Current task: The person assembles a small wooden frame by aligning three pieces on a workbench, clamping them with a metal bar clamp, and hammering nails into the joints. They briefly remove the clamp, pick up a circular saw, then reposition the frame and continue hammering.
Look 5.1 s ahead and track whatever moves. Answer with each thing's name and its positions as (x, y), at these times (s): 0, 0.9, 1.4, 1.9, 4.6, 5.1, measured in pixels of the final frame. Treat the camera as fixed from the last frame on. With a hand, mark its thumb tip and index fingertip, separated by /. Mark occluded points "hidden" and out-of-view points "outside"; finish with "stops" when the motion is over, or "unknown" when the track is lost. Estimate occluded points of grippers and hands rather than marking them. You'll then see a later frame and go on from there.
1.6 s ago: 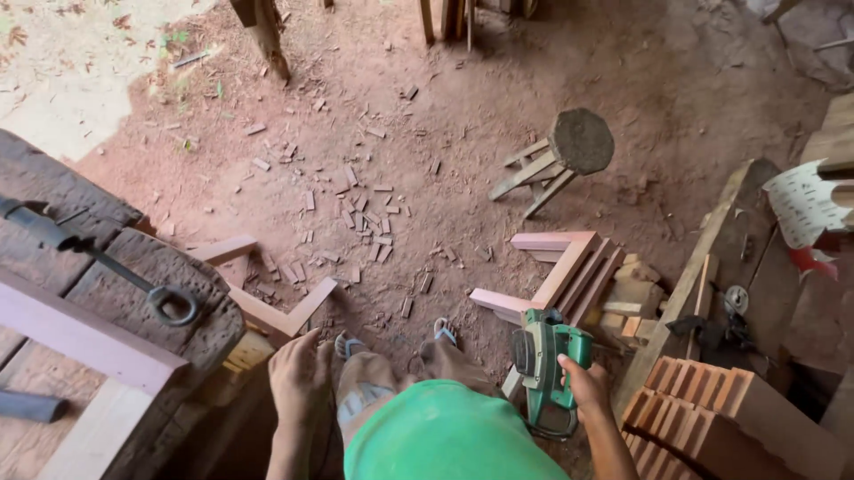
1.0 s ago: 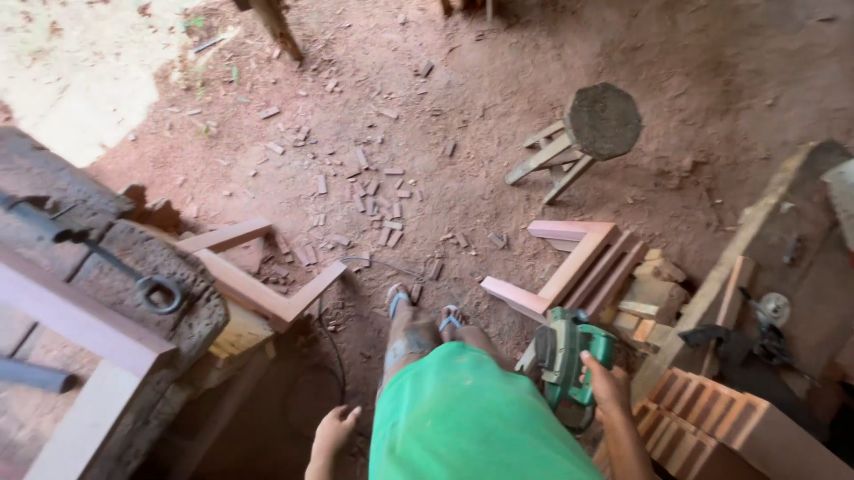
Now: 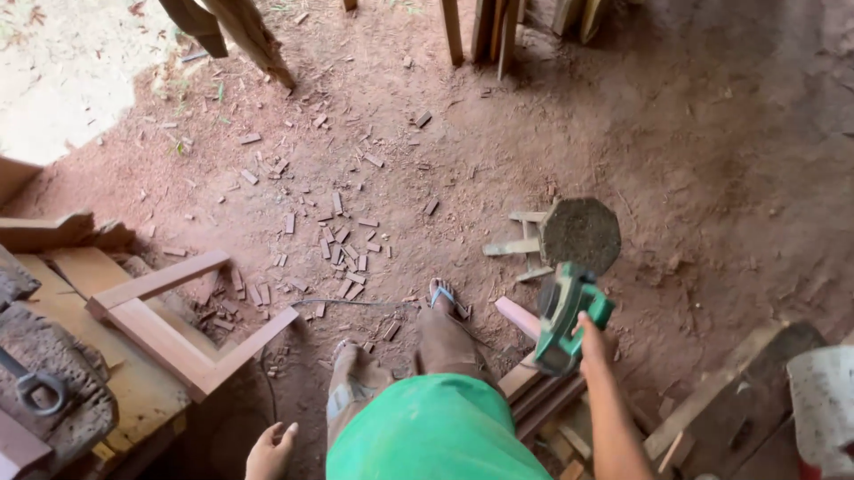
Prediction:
green electric planer: (568, 317) (604, 238) stops
left hand: (294, 429)/(282, 428) outside outside outside unknown
right hand: (585, 317)/(580, 329) (552, 301)/(560, 317) (440, 359)/(449, 365) (243, 351)/(247, 357) (448, 382)/(458, 363) (390, 461)/(395, 450)

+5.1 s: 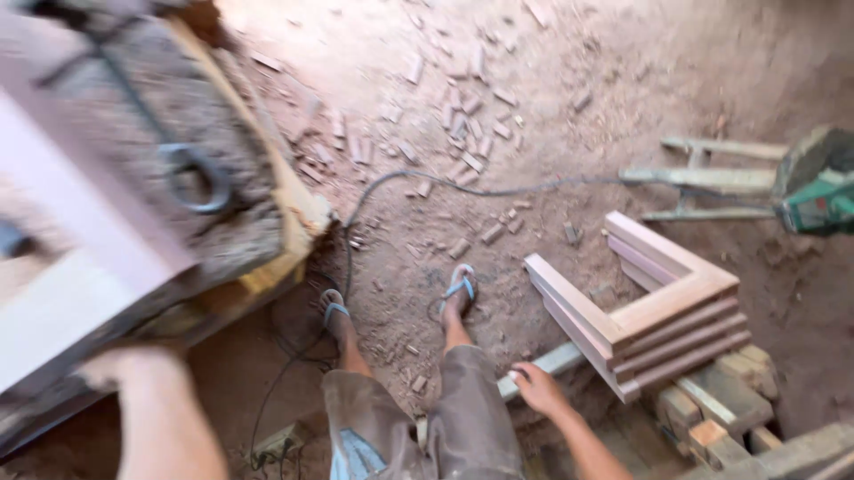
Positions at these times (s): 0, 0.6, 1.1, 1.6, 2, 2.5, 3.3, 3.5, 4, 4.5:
claw hammer with dark handle: (11, 237) (11, 237) (11, 237) (11, 237) outside outside outside outside (99, 393) (133, 394)
left hand: (147, 343)/(96, 352) (164, 340)/(203, 336) outside outside outside outside outside outside outside outside
right hand: (516, 375)/(517, 365) (472, 366)/(476, 355) (422, 331)/(429, 323) (45, 298)/(47, 273) (25, 219)/outside outside outside outside (103, 426)/(141, 425) (133, 444)/(174, 415)

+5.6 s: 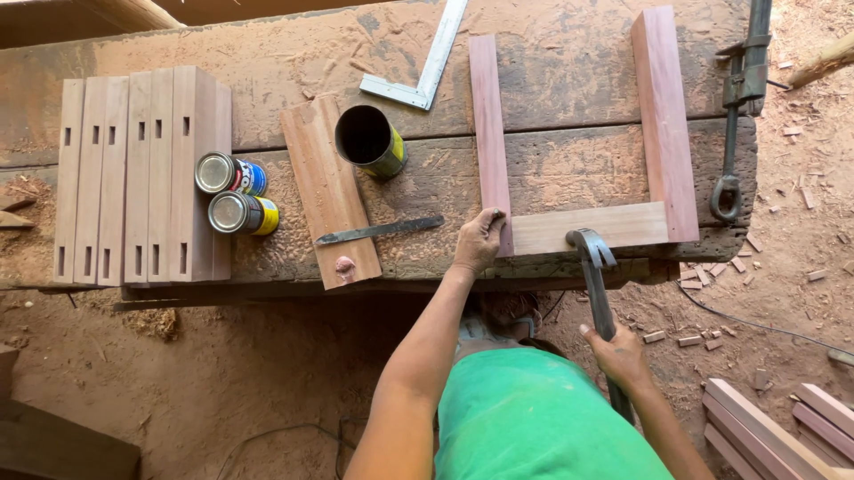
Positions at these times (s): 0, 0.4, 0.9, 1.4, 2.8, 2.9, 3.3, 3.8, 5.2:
claw hammer with dark handle: (599, 304) (599, 301) (687, 323) (577, 289) (601, 297) (596, 283) (556, 264) (638, 289) (593, 302)
left hand: (502, 218)/(504, 215) (503, 221)/(506, 216) (505, 228)/(505, 215) (501, 224)/(503, 216) (503, 225)/(506, 214) (503, 227)/(507, 215) (502, 228)/(507, 216) (500, 228)/(509, 219) (497, 240)/(498, 235)
right hand: (578, 329)/(591, 344) (582, 329)/(592, 330) (614, 337)/(621, 320) (589, 333)/(590, 332) (603, 330)/(604, 328) (598, 322)/(597, 317) (574, 310)/(581, 304) (595, 327)/(601, 319) (581, 331)/(592, 334)

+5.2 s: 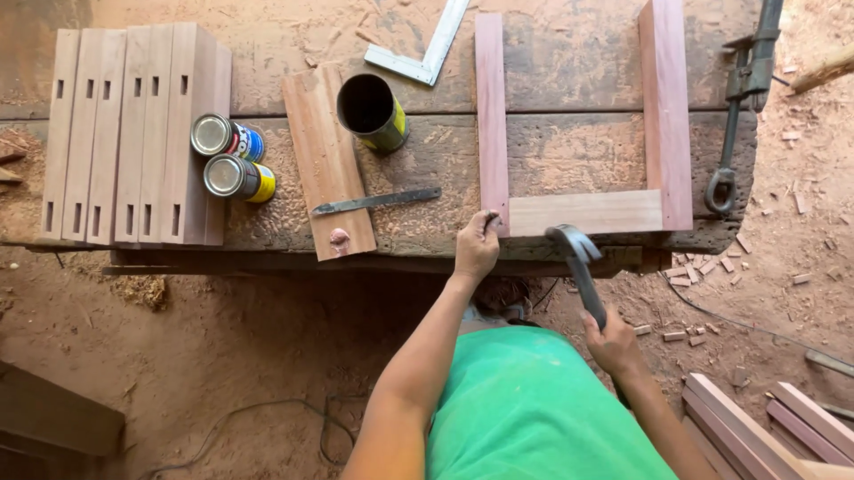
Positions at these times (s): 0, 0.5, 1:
right hand: (573, 318)/(584, 322) (580, 327)/(587, 337) (594, 330)/(595, 329)

